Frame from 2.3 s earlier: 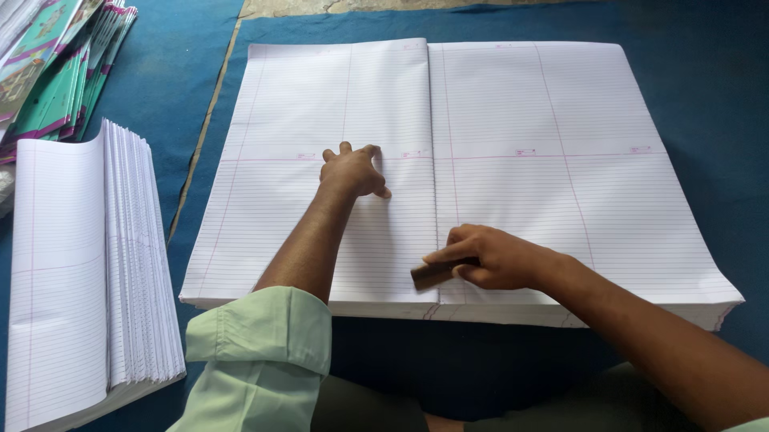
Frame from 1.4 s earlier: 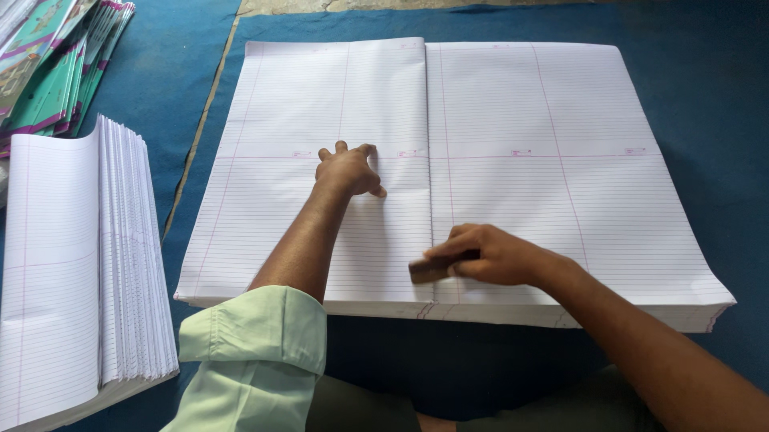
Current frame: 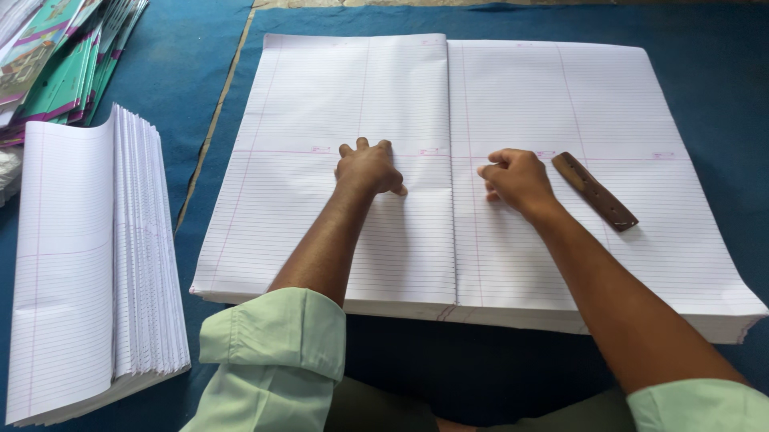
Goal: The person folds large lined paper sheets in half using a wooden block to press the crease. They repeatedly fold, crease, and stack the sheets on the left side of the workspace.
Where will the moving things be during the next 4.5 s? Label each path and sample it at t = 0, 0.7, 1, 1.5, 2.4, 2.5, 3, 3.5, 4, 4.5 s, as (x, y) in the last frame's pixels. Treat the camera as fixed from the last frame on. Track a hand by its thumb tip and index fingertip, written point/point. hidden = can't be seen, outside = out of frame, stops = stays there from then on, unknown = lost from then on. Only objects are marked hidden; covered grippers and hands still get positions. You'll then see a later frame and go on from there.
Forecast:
folded set of lined sheets: (339, 162) (340, 161) (345, 159) (399, 161) (410, 163) (407, 163) (393, 168) (375, 165) stops
left hand: (405, 193)/(386, 148) (405, 195)/(387, 160) (384, 188)/(370, 167) (323, 171)/(287, 164) (319, 169)/(317, 166) (318, 168)/(316, 166) (314, 170)/(314, 168) (325, 171)/(315, 166) (339, 181)/(314, 165) (329, 179)/(315, 167)
right hand: (480, 170)/(491, 159) (432, 145)/(439, 160) (439, 145)/(444, 157) (493, 140)/(495, 153) (496, 122)/(484, 131) (477, 142)/(468, 131) (424, 157)/(445, 129) (397, 164)/(405, 129) (395, 162)/(409, 126) (385, 172)/(403, 130)

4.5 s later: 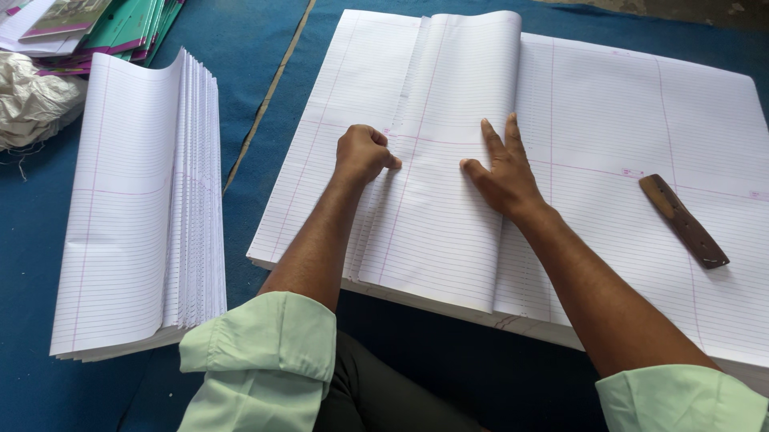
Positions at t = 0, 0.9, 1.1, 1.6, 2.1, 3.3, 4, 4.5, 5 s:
brown wooden block: (684, 221) (684, 221) (684, 221) (684, 221) (684, 221) (639, 202) (492, 204) (495, 179) (498, 129)
left hand: (399, 161)/(385, 147) (390, 153)/(385, 147) (392, 145)/(384, 146) (384, 146)/(376, 143) (404, 147)/(404, 157) (443, 200)/(442, 141) (442, 205)/(445, 142) stops
right hand: (464, 164)/(487, 123) (451, 170)/(474, 127) (451, 170)/(474, 127) (450, 170)/(474, 129) (467, 150)/(484, 120) (631, 210)/(637, 202) (502, 219)/(483, 187) (505, 198)/(492, 164) (508, 146)/(495, 116)

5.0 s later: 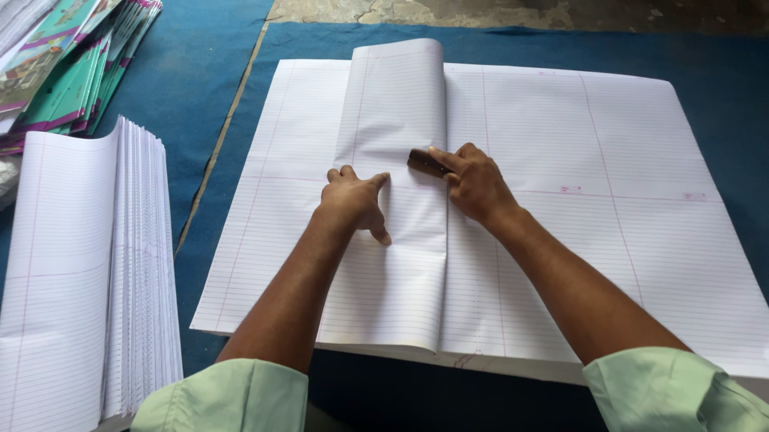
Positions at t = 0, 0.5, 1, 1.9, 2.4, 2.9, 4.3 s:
brown wooden block: (433, 164) (434, 120) (437, 85) (450, 59) (448, 75) (445, 109) (438, 251)
left hand: (388, 248)/(385, 176) (386, 250)/(385, 175) (386, 250)/(384, 174) (386, 251)/(383, 176) (386, 251)/(383, 176) (386, 251)/(383, 175) (392, 247)/(365, 183)
right hand: (446, 179)/(430, 151) (449, 137)/(437, 109) (450, 103)/(444, 75) (457, 74)/(464, 49) (453, 93)/(452, 67) (450, 124)/(444, 101) (448, 257)/(427, 229)

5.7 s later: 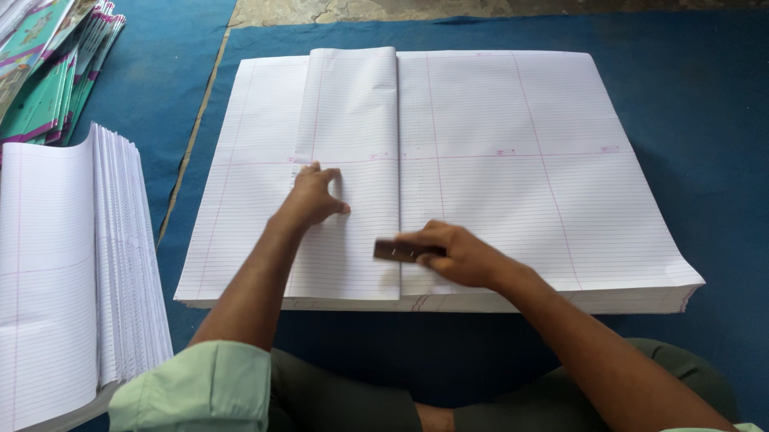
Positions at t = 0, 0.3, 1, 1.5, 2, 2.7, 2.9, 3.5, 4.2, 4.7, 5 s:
brown wooden block: (406, 252) (481, 195) (509, 200) (515, 206) (521, 212) stops
folded set of lined sheets: (347, 166) (346, 165) (343, 165) (360, 160) (436, 139) (404, 161) (405, 165) (395, 169) (230, 164) (77, 214) (26, 248)
left hand: (349, 212)/(338, 172) (361, 198)/(362, 188) (392, 200)/(376, 162) (385, 166)/(388, 167) (423, 104)/(424, 93) (357, 172)/(352, 165) (364, 188)/(348, 185) (360, 197)/(345, 185) (194, 190)/(182, 177) (40, 251)/(25, 235) outside
right hand: (421, 261)/(395, 237) (486, 209)/(482, 182) (503, 207)/(511, 191) (468, 193)/(476, 174) (466, 171)/(452, 192) (440, 208)/(450, 200) (439, 209)/(452, 198) (427, 213)/(437, 198) (265, 204)/(283, 178) (115, 262)/(146, 215) (67, 302)/(102, 245)

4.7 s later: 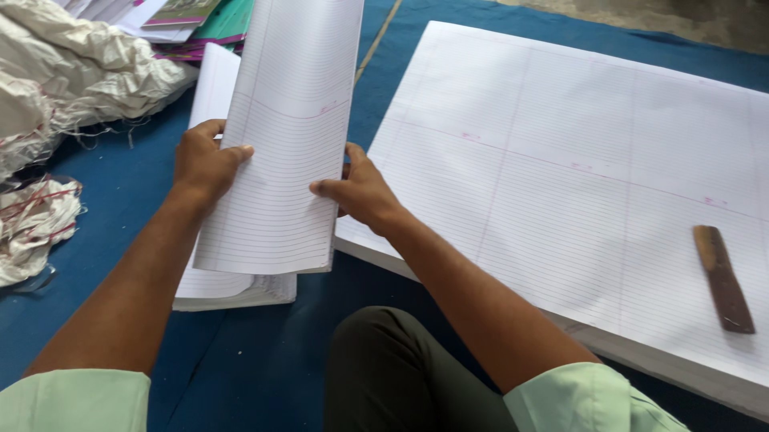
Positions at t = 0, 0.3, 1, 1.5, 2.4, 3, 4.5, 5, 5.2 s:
brown wooden block: (723, 278) (723, 278) (723, 278) (723, 278) (723, 278) (723, 278) outside outside outside
folded set of lined sheets: (288, 126) (235, 143) (222, 170) (221, 172) (223, 172) (223, 172) hidden hidden hidden
left hand: (248, 150)/(237, 131) (200, 170)/(186, 152) (191, 192)/(177, 177) (195, 197)/(171, 190) (310, 148)/(303, 123) (503, 204)/(500, 189) outside outside outside
right hand: (313, 183)/(339, 146) (258, 204)/(288, 162) (247, 222)/(273, 193) (244, 232)/(277, 187) (322, 175)/(331, 153) (533, 198)/(538, 187) outside outside outside

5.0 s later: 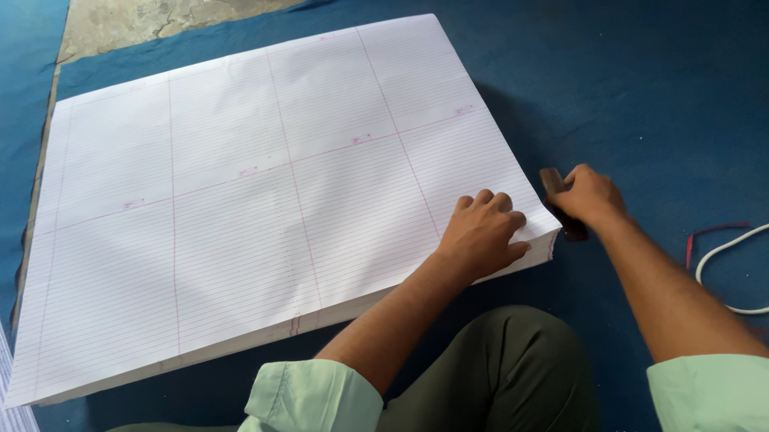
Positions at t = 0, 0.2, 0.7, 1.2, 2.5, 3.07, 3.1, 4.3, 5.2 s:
brown wooden block: (564, 205) (555, 219) (565, 246) stops
left hand: (528, 249)/(519, 225) (527, 250)/(518, 226) (516, 220)/(512, 213) (496, 196)/(499, 191) (482, 180)/(482, 172) (460, 146)/(455, 146) (458, 144)/(454, 145) (396, 114)/(417, 125) (389, 106)/(413, 111)
right hand: (546, 198)/(569, 181) (543, 209)/(558, 196) (535, 177)/(536, 195) (527, 201)/(535, 203) (530, 193)/(532, 207) (524, 193)/(545, 221) (520, 192)/(542, 219) (519, 246)/(548, 255) (524, 247)/(557, 251)

